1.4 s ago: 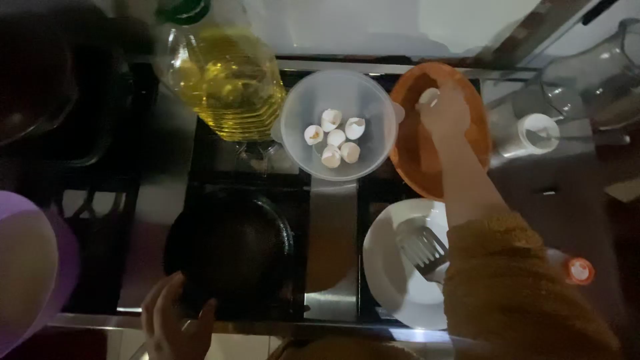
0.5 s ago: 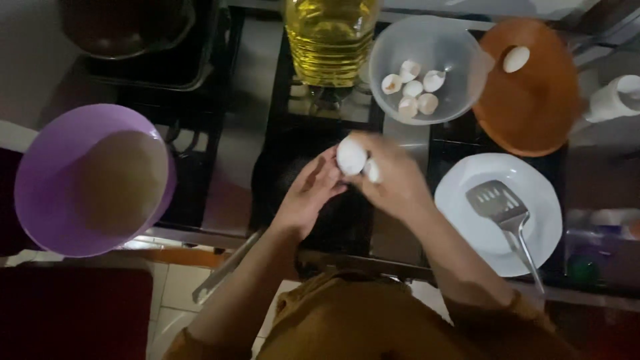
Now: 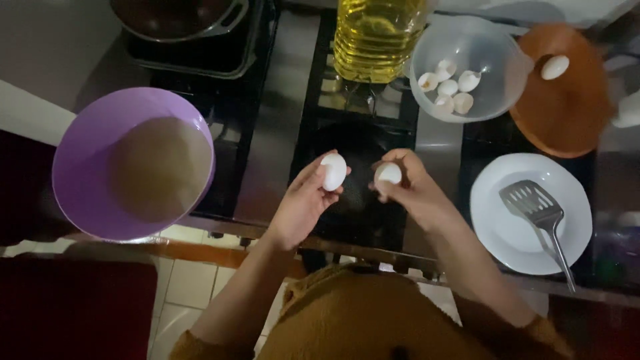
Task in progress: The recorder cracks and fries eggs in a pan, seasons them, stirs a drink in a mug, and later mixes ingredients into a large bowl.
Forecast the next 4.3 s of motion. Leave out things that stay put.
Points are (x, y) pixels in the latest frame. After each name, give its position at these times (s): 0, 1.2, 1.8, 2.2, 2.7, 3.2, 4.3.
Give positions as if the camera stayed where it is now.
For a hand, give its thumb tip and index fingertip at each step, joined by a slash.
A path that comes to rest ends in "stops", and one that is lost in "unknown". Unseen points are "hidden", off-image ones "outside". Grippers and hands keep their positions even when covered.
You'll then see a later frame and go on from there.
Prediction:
white egg: (333, 171) (334, 171) (348, 176) (349, 178) (351, 176) (350, 170) (346, 165)
white egg: (388, 175) (389, 173) (369, 202) (371, 188) (374, 186) (370, 179) hidden
left hand: (318, 163)/(335, 151) (320, 160)/(332, 161) (341, 173)/(343, 163) (341, 176)/(345, 166) (353, 191)/(340, 166) (349, 187)/(337, 165) (346, 184)/(336, 162)
right hand: (380, 183)/(383, 161) (387, 167)/(387, 159) (353, 182)/(360, 170) (350, 185)/(363, 175) (356, 189)/(368, 176) (357, 183)/(362, 166) (355, 175)/(354, 153)

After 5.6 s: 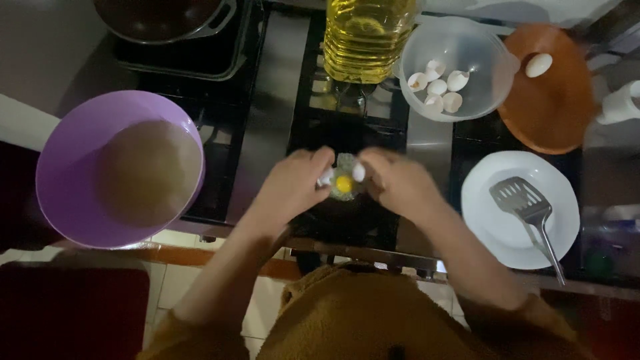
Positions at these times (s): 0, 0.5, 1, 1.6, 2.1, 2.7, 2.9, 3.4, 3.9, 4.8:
white egg: (342, 175) (359, 171) (370, 158) (421, 92) stops
white egg: (398, 164) (394, 181) (396, 173) hidden hidden (523, 93) (434, 159) (376, 185) (339, 184) (335, 167)
white egg: (538, 65) (538, 65) (538, 65) (538, 65) (531, 67) (501, 78) (409, 151) (330, 184) (322, 178) (306, 179)
left hand: (328, 187)/(325, 165) (344, 194)/(332, 157) (356, 192)/(344, 147) (347, 183)/(339, 150) (358, 188)/(344, 159) (379, 176)/(385, 164) (400, 173)/(398, 147) (321, 184)/(335, 173) (316, 183)/(334, 170) (329, 181)/(324, 168)
right hand: (371, 187)/(362, 157) (371, 184)/(381, 153) (379, 175)/(392, 150) (533, 81)/(545, 80) (530, 59)/(543, 70) (493, 92)/(509, 64) (407, 168)/(415, 133) (366, 188)/(377, 169) (322, 196)/(328, 176) (335, 176)/(343, 158)

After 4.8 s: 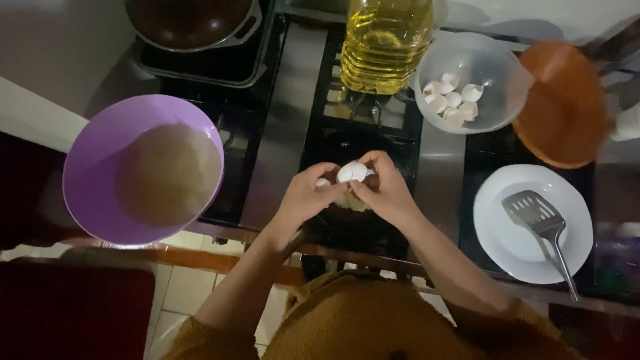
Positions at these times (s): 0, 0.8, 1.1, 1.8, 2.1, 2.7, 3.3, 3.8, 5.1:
white egg: (352, 173) (348, 169) (348, 168) (345, 165) (344, 166) (339, 171) (348, 148) (341, 191) (374, 169)
white egg: (322, 184) (328, 174) (327, 171) (325, 164) (322, 163) hidden hidden (318, 200) (337, 222)
left hand: (346, 186)/(340, 174) (345, 182)/(335, 169) (342, 180)/(335, 165) (343, 178)/(335, 161) (337, 175)/(333, 159) (327, 176)/(329, 161) (331, 160)/(336, 136) (333, 205)/(330, 179) (351, 210)/(343, 172)
right hand: (352, 181)/(360, 164) (350, 179)/(359, 163) (348, 178)/(356, 161) (350, 172)/(356, 157) (352, 174)/(356, 158) (358, 171)/(348, 155) (385, 152)/(368, 126) (384, 184)/(368, 166) (382, 186)/(392, 158)

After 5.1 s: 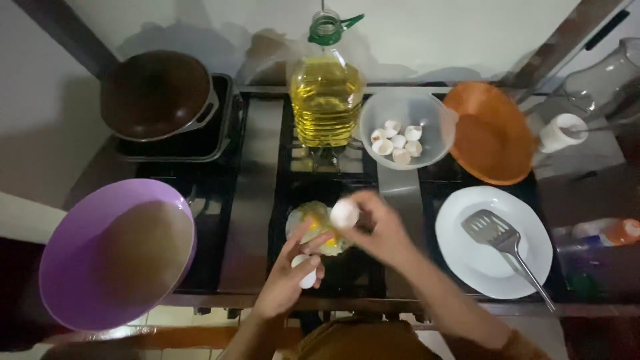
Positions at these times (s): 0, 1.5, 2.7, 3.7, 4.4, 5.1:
white egg: (344, 213) (392, 120) stops
white egg: (304, 271) (383, 273) (583, 311) (449, 290) (301, 246) (320, 225)
left hand: (318, 256)/(307, 222) (320, 263)/(337, 242) (475, 316)/(461, 289) (454, 307)/(452, 268) (302, 259)/(295, 234) (323, 239)/(310, 218)
right hand: (343, 229)/(347, 203) (376, 286)/(381, 256) (574, 318)/(603, 303) (467, 275)/(438, 269) (309, 252)/(312, 238) (327, 238)/(331, 222)

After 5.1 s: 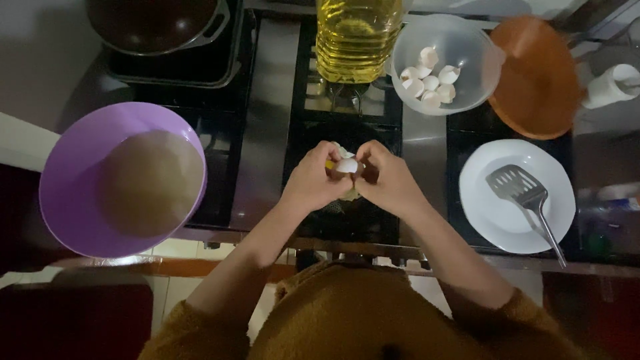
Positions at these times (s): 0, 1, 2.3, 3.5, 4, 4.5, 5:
white egg: (346, 166) (338, 181) (334, 181) (332, 186) (333, 195) (331, 191) (324, 194)
left hand: (349, 181)/(335, 159) (338, 195)/(324, 179) (335, 198)/(323, 177) (331, 202)/(322, 182) (327, 205)/(333, 188) (320, 209)/(335, 183) (324, 209)/(325, 186)
right hand: (354, 180)/(359, 163) (341, 193)/(348, 178) (342, 194)/(346, 177) (342, 196)/(347, 180) (357, 206)/(349, 184) (390, 200)/(380, 171) (392, 202)/(381, 177)

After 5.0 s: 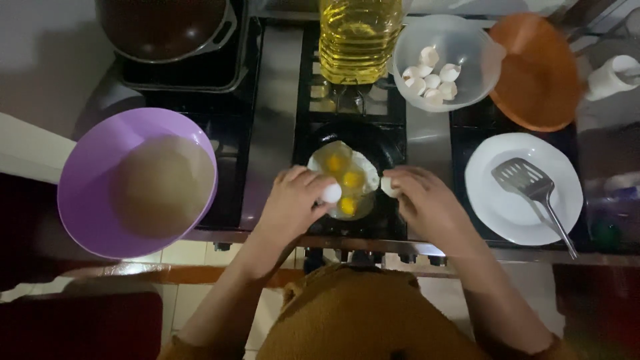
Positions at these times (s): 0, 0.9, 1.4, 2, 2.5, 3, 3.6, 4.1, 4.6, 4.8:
white egg: (331, 193) (336, 184) (335, 185) (358, 174) (355, 179) (425, 99) (437, 97) stops
salt shaker with orange cap: (620, 187) (620, 187) (620, 187) (620, 187) (620, 187) (620, 187) (620, 187) (620, 187) outside (611, 152)
left hand: (333, 207)/(332, 185) (338, 197)/(334, 170) (338, 194)/(334, 172) (342, 191)/(340, 166) (348, 192)/(342, 157) (346, 187)/(345, 167) (342, 177)/(344, 163) (369, 181)/(365, 148) (363, 184)/(356, 153) (354, 187)/(345, 155)
right hand: (399, 198)/(388, 173) (401, 190)/(392, 161) (396, 190)/(369, 173) (366, 183)/(372, 155) (356, 197)/(367, 157) (430, 109)/(452, 80) (504, 171)/(507, 172) (627, 202)/outside (638, 173)/outside (588, 155)/outside

